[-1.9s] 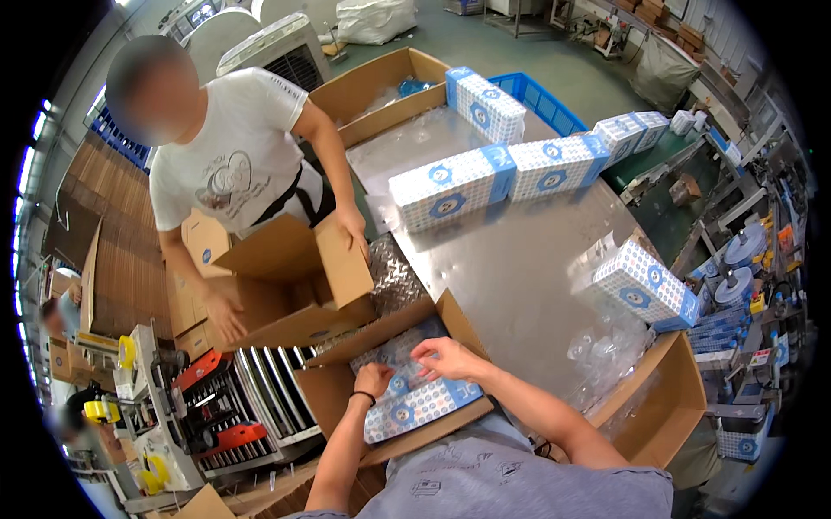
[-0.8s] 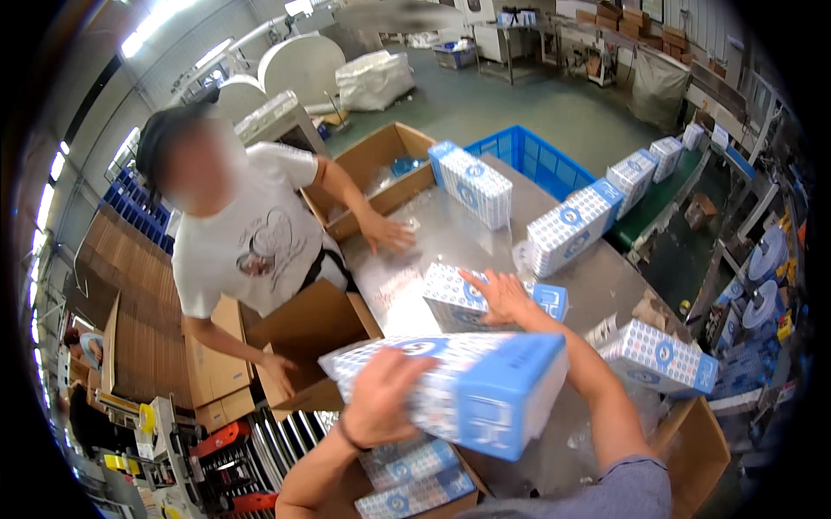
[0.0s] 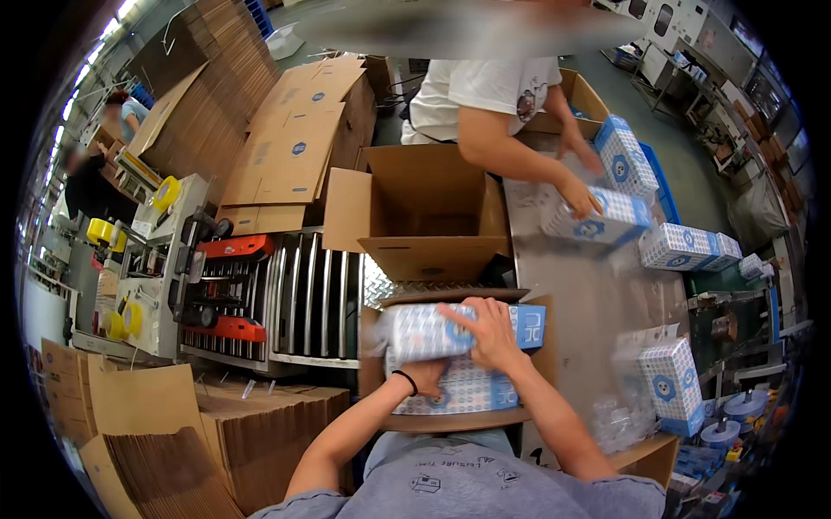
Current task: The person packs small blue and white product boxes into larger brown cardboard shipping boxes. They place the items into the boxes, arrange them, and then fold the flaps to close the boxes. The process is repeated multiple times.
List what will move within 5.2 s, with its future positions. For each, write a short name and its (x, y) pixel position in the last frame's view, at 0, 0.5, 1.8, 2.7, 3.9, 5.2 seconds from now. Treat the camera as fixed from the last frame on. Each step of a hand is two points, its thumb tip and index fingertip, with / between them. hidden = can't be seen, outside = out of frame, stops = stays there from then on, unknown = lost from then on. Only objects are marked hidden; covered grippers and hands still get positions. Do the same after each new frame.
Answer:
brown cardboard shipping box: (454, 363) (439, 359) (428, 362) (223, 257) (88, 307) (88, 307)
left hand: (438, 388)/(450, 350) (416, 387)/(415, 350) (396, 344)/(393, 325) (273, 263)/(260, 249) (121, 412)/(111, 402) (125, 253)/(106, 242)
right hand: (477, 339)/(443, 312) (540, 352)/(532, 345) (520, 344)/(528, 331) (322, 253)/(334, 236) (434, 386)/(435, 374) (430, 318)/(434, 300)

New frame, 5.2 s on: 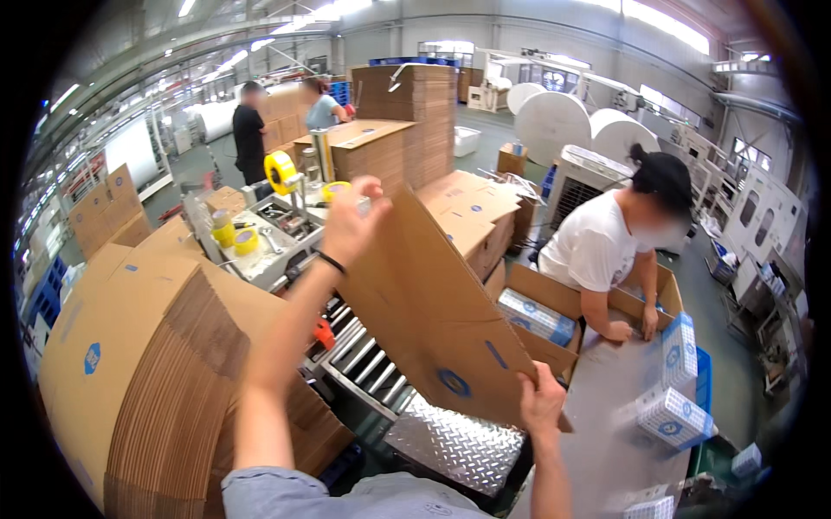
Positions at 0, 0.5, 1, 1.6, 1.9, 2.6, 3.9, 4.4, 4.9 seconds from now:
brown cardboard shipping box: (435, 318) (465, 379) (472, 406) (473, 403) (430, 390) (467, 417) (476, 430) (489, 431) (487, 440)
left hand: (390, 204)/(377, 186) (460, 324)/(424, 312) (471, 443)/(486, 406) (493, 436)/(513, 391) (413, 379)/(423, 352) (463, 396)/(462, 385) (437, 391)/(432, 382) (444, 394)/(441, 384) (414, 388)/(417, 378)
right hand: (521, 375)/(530, 364) (529, 364)/(535, 378) (502, 453)/(513, 454) (563, 425)/(548, 424) (541, 430)/(531, 425) (425, 423)/(446, 409) (537, 447)/(552, 442) (561, 496)/(572, 497) (557, 479)/(563, 477)

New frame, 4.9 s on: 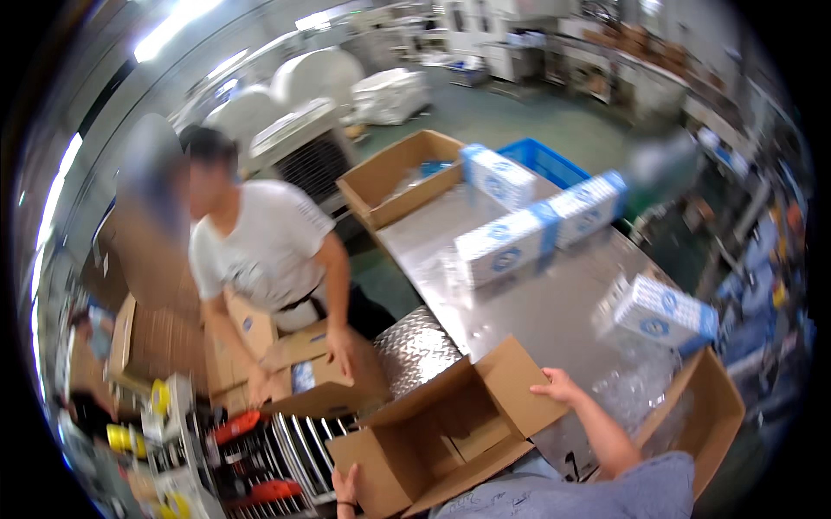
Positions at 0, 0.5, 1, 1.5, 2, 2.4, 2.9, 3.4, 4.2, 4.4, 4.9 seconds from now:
blue and white product pack: (506, 244) (503, 253) (486, 315) (481, 415) (480, 439) (478, 453) hidden hidden hidden hidden hidden
blue and white product pack: (587, 208) (587, 208) (579, 230) (551, 295) (408, 443) (466, 432) (454, 445) (454, 445) (454, 445) hidden hidden
blue and white product pack: hidden (581, 226) (581, 226) (581, 226) (581, 226) (581, 226) (516, 267) (485, 352) (455, 482) (510, 473) hidden
blue and white product pack: hidden hidden (610, 194) (610, 194) (610, 194) (610, 194) (610, 194) (592, 219) (521, 317) (412, 432) (460, 462)
left hand: (357, 466)/(350, 456) (397, 386)/(385, 364) (484, 330)/(488, 287) (443, 442)/(422, 401) (462, 465)/(462, 447) (460, 459)/(458, 453) (471, 405)/(477, 386) (500, 329)/(518, 287) (472, 469)/(471, 438) (450, 461)/(444, 434) (439, 452)/(436, 438)
right hand: (531, 387)/(533, 378) (514, 251)/(495, 218) (562, 252)/(552, 217) (560, 299)/(562, 251) (456, 427)/(422, 403) (471, 435)/(464, 430) (531, 263)/(513, 233) (570, 244)/(563, 212) (563, 334)/(540, 305) (445, 437)/(405, 426) (432, 422)/(425, 414)

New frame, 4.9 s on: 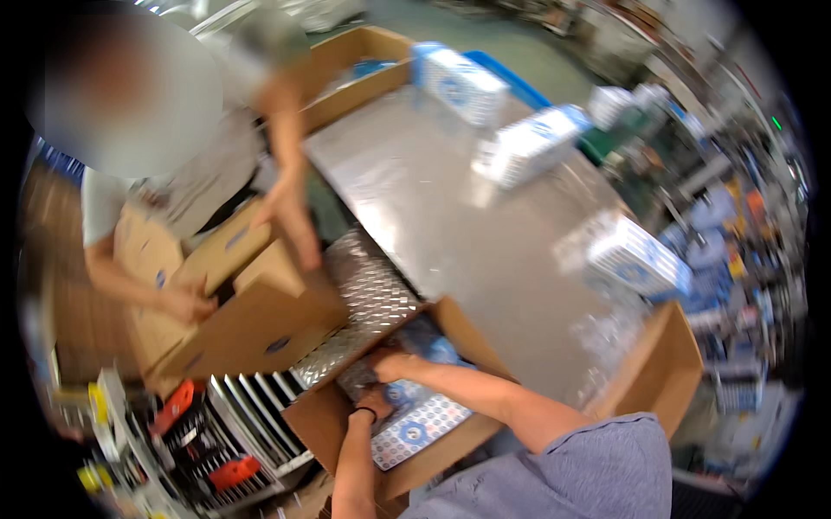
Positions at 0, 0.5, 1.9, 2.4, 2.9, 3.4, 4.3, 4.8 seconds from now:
brown cardboard shipping box: (396, 402) (396, 402) (396, 402) (396, 402) (396, 402) (396, 402) (369, 407) (374, 436)
blue and white product pack: (532, 145) (532, 145) (532, 145) (463, 249) (525, 305) (410, 407) hidden hidden
blue and white product pack: (610, 104) (610, 104) (610, 104) (610, 104) (520, 174) (473, 271) hidden hidden
left hand: (387, 407)/(378, 390) (567, 340)/(583, 322) (374, 402)/(366, 392) (468, 281)/(462, 220) (476, 351)/(467, 292) (409, 407)/(399, 374) (419, 391)/(404, 367) (423, 398)/(411, 373)
right hand: (374, 380)/(363, 371) (586, 347)/(588, 335) (425, 245)/(416, 232) (484, 190)/(457, 150) (499, 209)/(477, 156) (527, 256)/(506, 232) (444, 370)/(426, 360) (436, 374)/(413, 364)

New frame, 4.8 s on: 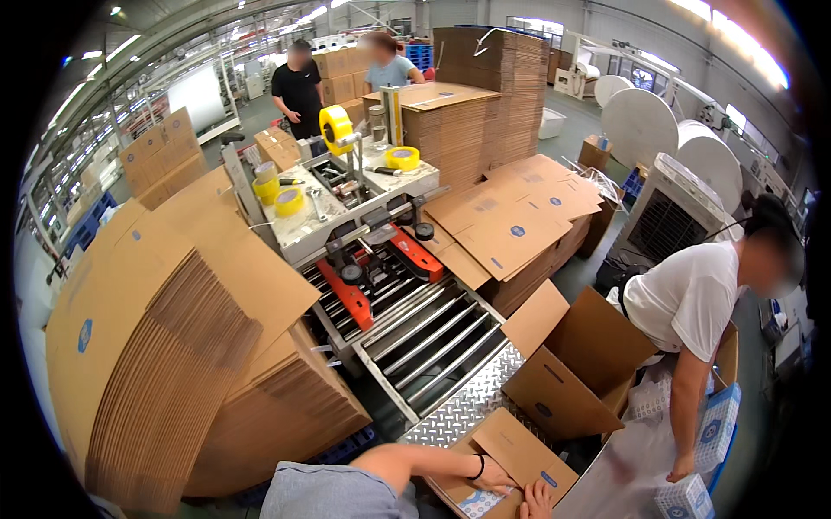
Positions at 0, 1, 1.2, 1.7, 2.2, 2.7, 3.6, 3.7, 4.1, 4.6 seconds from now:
brown cardboard shipping box: (504, 471) (488, 439) (466, 379) (414, 245) (398, 234) (239, 156) stops
brown cardboard shipping box: (114, 292) (114, 292) (114, 292) (114, 292) (114, 292) (114, 292) (80, 291) (73, 245) (469, 349) (509, 423)
left hand: (502, 498)/(518, 486) (483, 416)/(496, 405) (482, 379)/(495, 372) (439, 297)/(444, 277) (438, 282)/(440, 270) (387, 338)/(391, 335) (134, 206)/(134, 199) (230, 233)/(218, 230) (441, 222)/(426, 190) (496, 370)/(462, 339)
right hand: (523, 505)/(530, 486) (533, 499)/(537, 498) (510, 476)/(514, 480) (491, 343)/(500, 349) (446, 292)/(455, 292) (460, 446)/(450, 450) (475, 427)/(477, 424) (475, 411)/(484, 395) (526, 448)/(545, 438) (562, 436)/(559, 442)

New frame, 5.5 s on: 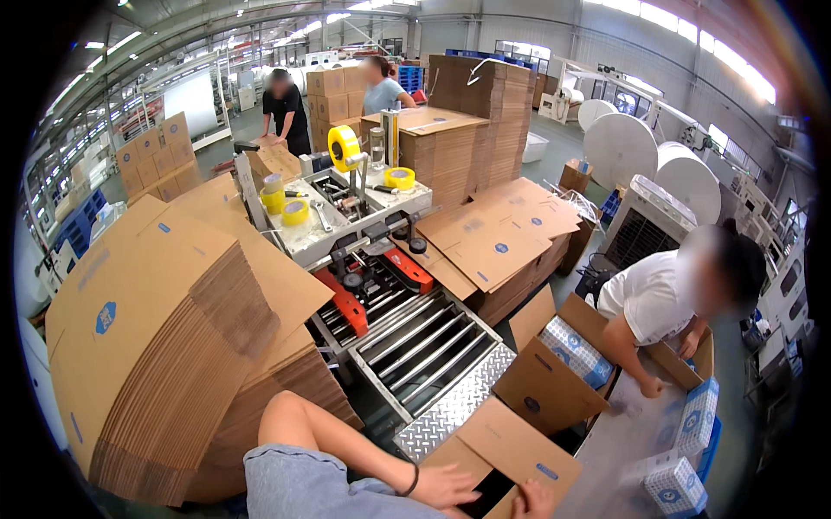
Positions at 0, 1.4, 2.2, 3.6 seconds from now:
brown cardboard shipping box: (500, 467) (480, 462) (474, 462) (492, 461)
left hand: (460, 502)/(483, 491) (455, 416)/(459, 401) (434, 402)/(436, 391) (443, 405)/(441, 393)
right hand: (526, 494)/(531, 480) (419, 426)/(439, 425) outside outside

